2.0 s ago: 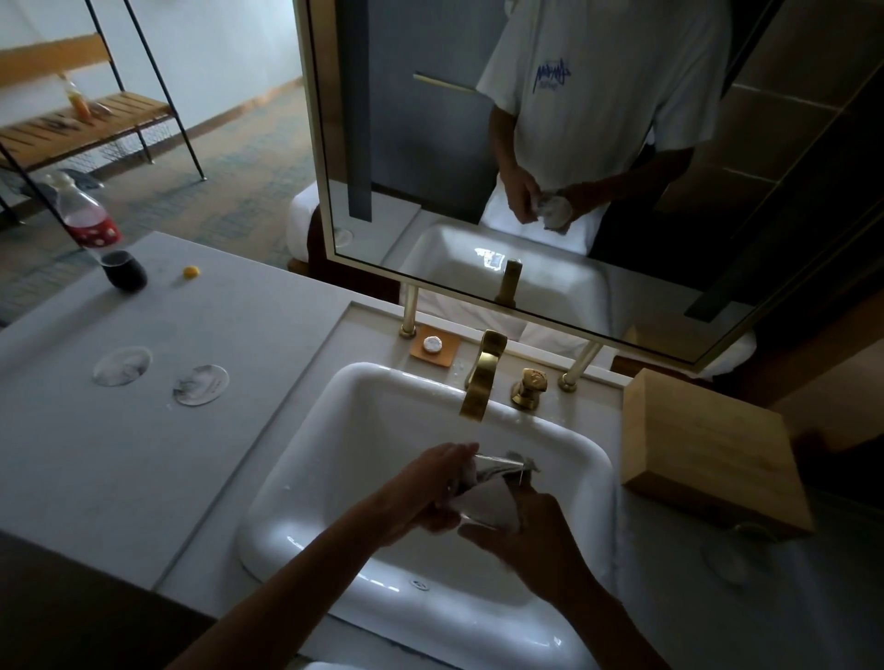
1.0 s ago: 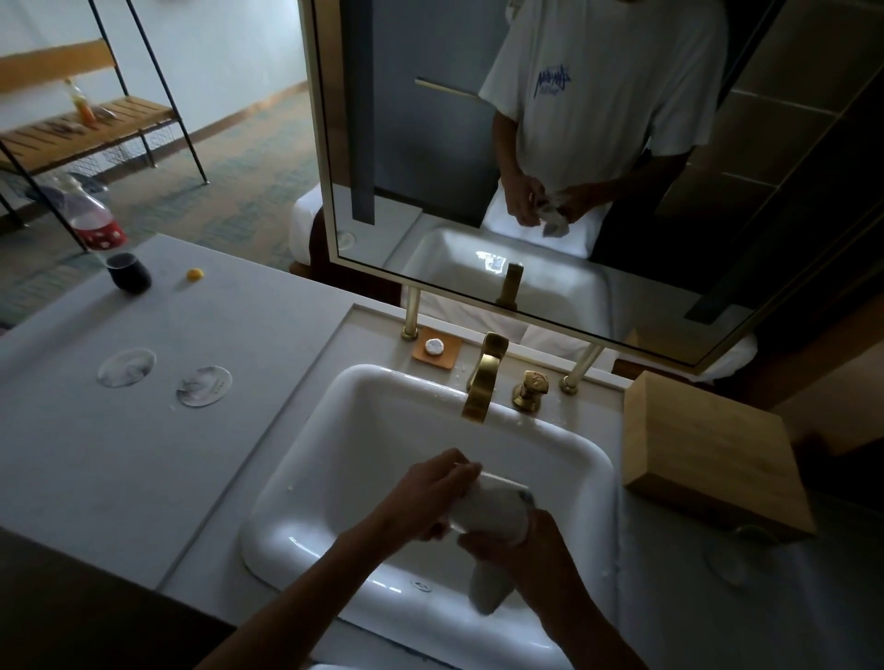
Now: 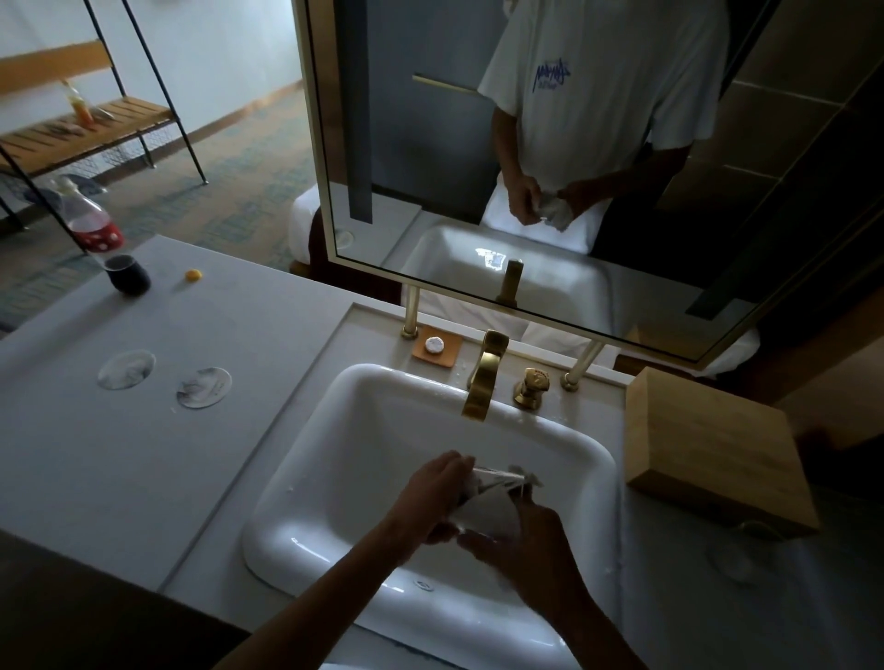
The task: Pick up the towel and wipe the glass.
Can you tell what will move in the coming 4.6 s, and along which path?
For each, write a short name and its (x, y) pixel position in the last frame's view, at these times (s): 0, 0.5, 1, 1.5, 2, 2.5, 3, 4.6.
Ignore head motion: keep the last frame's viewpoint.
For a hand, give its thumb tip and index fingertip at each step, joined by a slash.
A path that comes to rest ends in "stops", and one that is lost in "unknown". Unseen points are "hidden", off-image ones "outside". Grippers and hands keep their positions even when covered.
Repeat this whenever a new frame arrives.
clear drinking glass: (486, 501) (483, 507) (474, 529) (466, 537) (480, 464) (478, 462) (485, 465) (516, 541)
small white towel: (495, 511) (496, 515) (501, 537) (516, 531) (497, 490) (509, 487) (493, 507) (756, 647)
left hand: (475, 454)/(479, 479) (476, 471)/(490, 500) (480, 532)/(509, 478) (483, 541)/(508, 475) (495, 455)/(490, 426) (492, 450)/(473, 415) (510, 480)/(482, 431) (544, 582)/(512, 512)
right hand: (457, 542)/(474, 494) (466, 556)/(471, 496) (480, 574)/(463, 519) (507, 506)/(509, 508) (482, 502)/(510, 443) (494, 490)/(492, 465) (533, 463)/(489, 463) (768, 619)/(745, 616)

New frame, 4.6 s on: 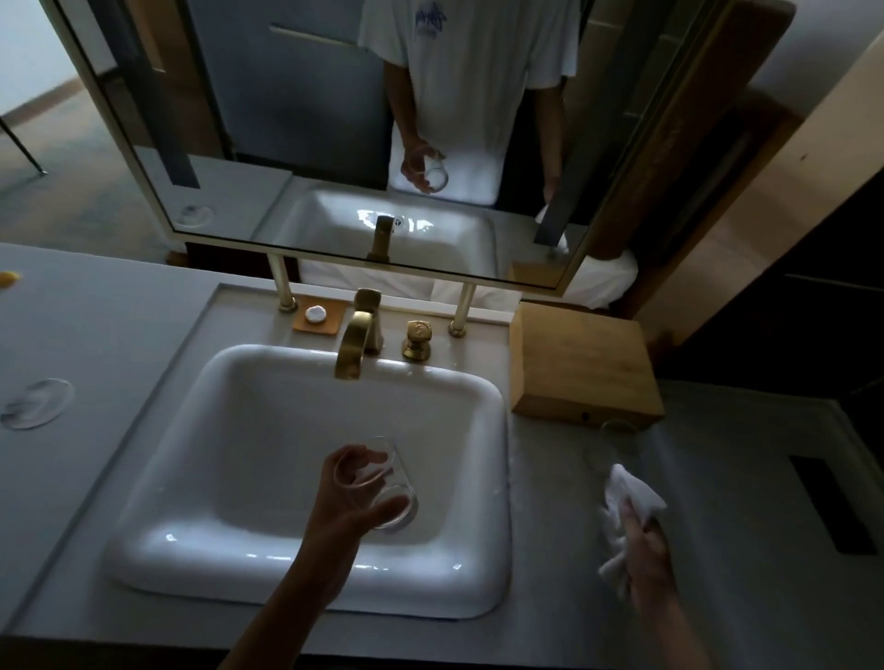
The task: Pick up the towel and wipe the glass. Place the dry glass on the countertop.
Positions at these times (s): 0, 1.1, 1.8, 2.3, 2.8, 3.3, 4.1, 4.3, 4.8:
clear drinking glass: (380, 483) (416, 520) (441, 517) (398, 508) (211, 473) (52, 424) (26, 393) stops
small white towel: (626, 522) (555, 531) (559, 516) stops
left hand: (408, 513)/(376, 458) (447, 539)/(409, 493) (468, 544)/(434, 482) (394, 521)/(372, 477) (177, 496)/(181, 455) outside/(2, 390) outside outside outside/(1, 376)
right hand: (617, 496)/(603, 499) (519, 541)/(524, 501) (495, 497)/(480, 470) (404, 535)/(410, 470) (186, 506)/(208, 441) (25, 447)/(55, 392) (1, 411)/(13, 364) outside/(16, 366) outside/(1, 366)

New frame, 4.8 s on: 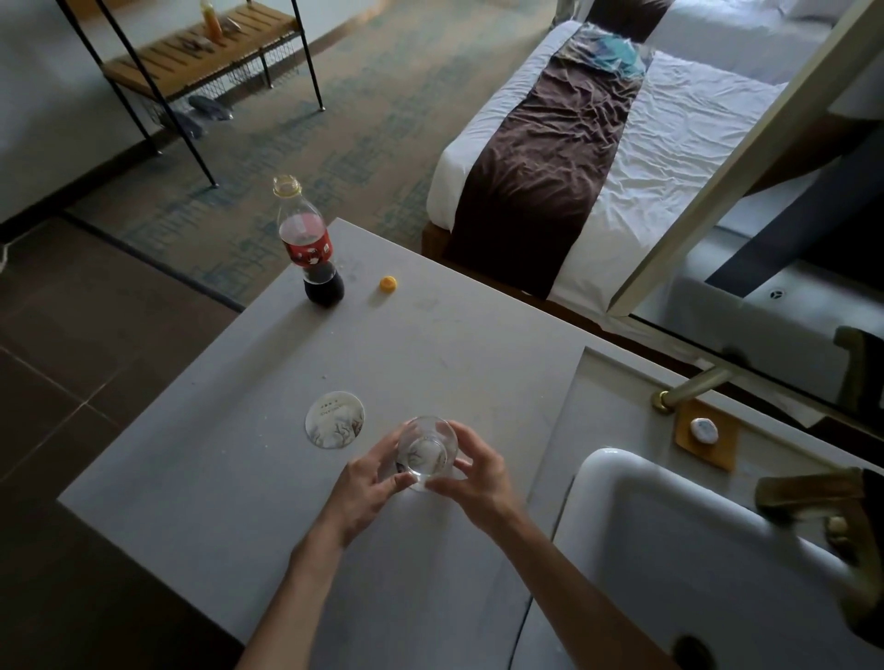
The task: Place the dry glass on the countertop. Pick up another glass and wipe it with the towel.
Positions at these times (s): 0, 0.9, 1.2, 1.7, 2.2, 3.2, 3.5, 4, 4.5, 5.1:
left hand: (420, 476)/(413, 427) (459, 554)/(448, 534) (520, 656)/(509, 585) outside outside outside outside outside outside outside
right hand: (424, 486)/(433, 433) (561, 566)/(575, 500) outside/(646, 607) outside outside outside outside outside outside outside

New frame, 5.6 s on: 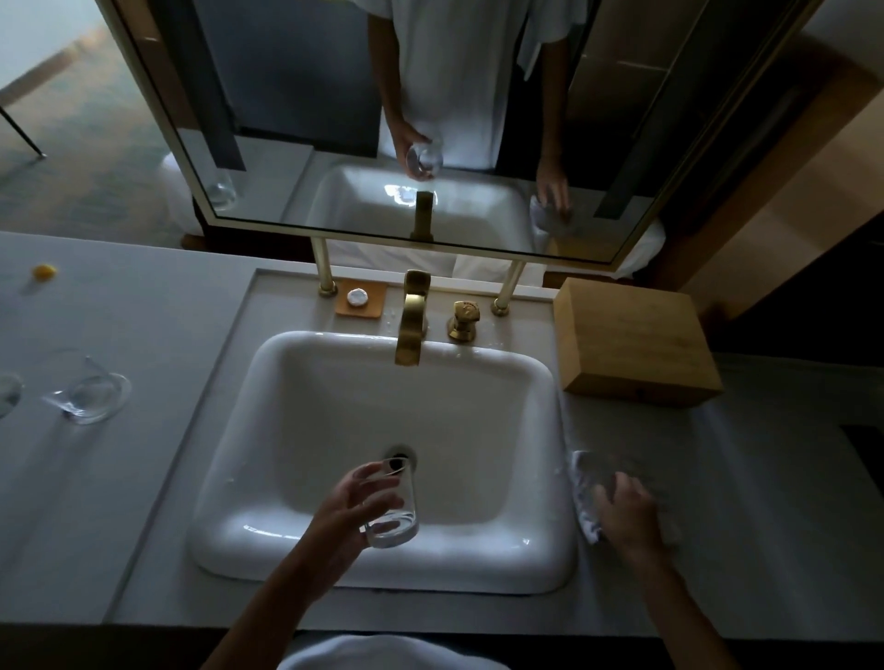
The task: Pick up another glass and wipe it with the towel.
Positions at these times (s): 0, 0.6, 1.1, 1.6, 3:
clear drinking glass: (388, 503) (376, 492) (374, 472) (411, 465) (377, 445)
small white towel: (615, 499) (636, 493) (593, 472) (452, 447) (394, 460)
left hand: (401, 508)/(392, 472) (383, 492)/(376, 462) (384, 470)/(377, 445) (417, 448)/(416, 433) (381, 411)/(390, 414)
right hand: (604, 503)/(617, 504) (603, 502)/(611, 500) (619, 456)/(603, 457) (458, 428)/(448, 436) (385, 428)/(423, 395)

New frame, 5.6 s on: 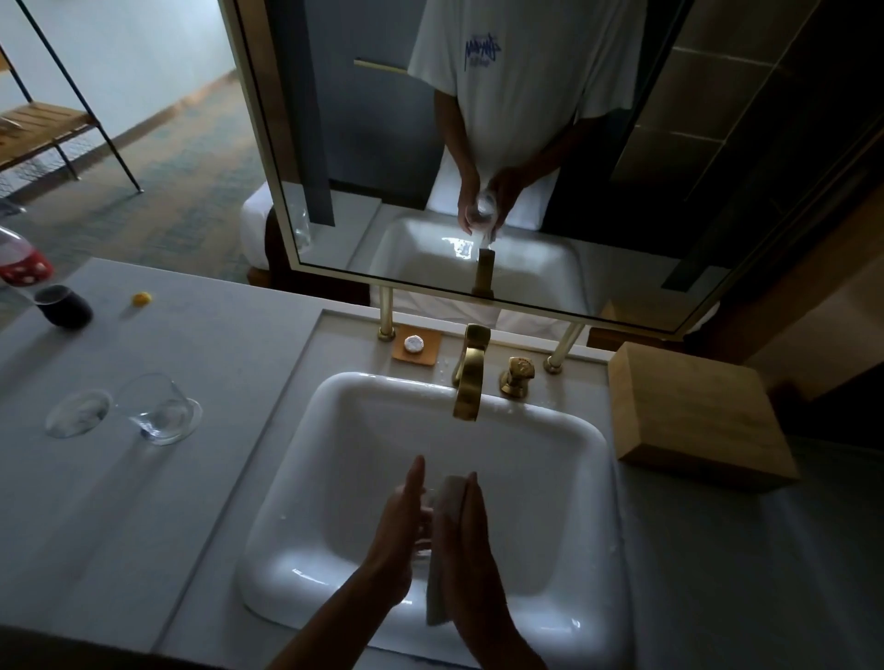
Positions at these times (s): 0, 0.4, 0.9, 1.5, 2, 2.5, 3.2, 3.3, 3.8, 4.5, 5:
clear drinking glass: (432, 519) (447, 512) (433, 508) (437, 508) (440, 527) (433, 522) (454, 525) (457, 516) (464, 502) (465, 506) (459, 501)
small white towel: (446, 539) (464, 519) (453, 519) (458, 528) (485, 488) (466, 504) (468, 553) (470, 539) (464, 533) (464, 545) (472, 511)
left hand: (422, 460)/(452, 493) (429, 452)/(455, 492) (405, 447)/(446, 490) (465, 466)/(436, 473) (454, 461)/(469, 480) (415, 437)/(467, 488) (479, 447)/(475, 506) (470, 433)/(477, 484) (461, 449)/(448, 473) (456, 467)/(453, 477) (444, 455)/(451, 482)
right hand: (432, 506)/(452, 466) (478, 464)/(448, 484) (457, 473)/(448, 459) (470, 461)/(452, 465) (493, 448)/(481, 430) (451, 549)/(458, 484) (456, 542)/(435, 520) (451, 543)/(438, 517) (450, 522)/(443, 509) (450, 541)/(440, 524) (463, 561)/(428, 513)

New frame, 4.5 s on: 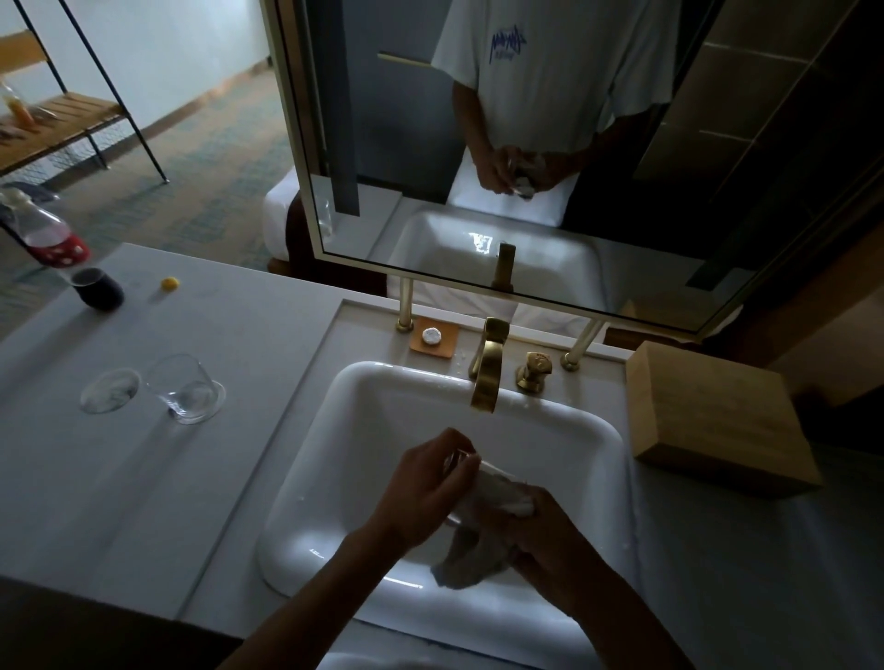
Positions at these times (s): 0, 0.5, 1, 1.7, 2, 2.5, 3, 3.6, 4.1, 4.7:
clear drinking glass: (483, 493) (477, 489) (470, 496) (470, 499) (479, 511) (471, 530) (453, 475) (483, 478) (461, 480) (456, 474)
small white towel: (482, 531) (489, 499) (485, 507) (485, 509) (479, 551) (497, 541) (532, 476) (503, 467) (495, 458) hidden
left hand: (476, 455)/(472, 465) (463, 443)/(469, 470) (462, 451)/(472, 483) (461, 459)/(472, 482) (474, 487)/(476, 481) (485, 542)/(504, 499) (475, 468)/(465, 439) (494, 458)/(500, 453) (483, 439)/(495, 452) (479, 437)/(483, 455)
right hand: (468, 525)/(459, 509) (479, 547)/(447, 499) (471, 544)/(446, 504) (463, 528)/(442, 495) (472, 548)/(457, 534) (501, 559)/(478, 541) (539, 495)/(535, 468) (507, 429)/(494, 435) (460, 481)/(503, 430) unknown

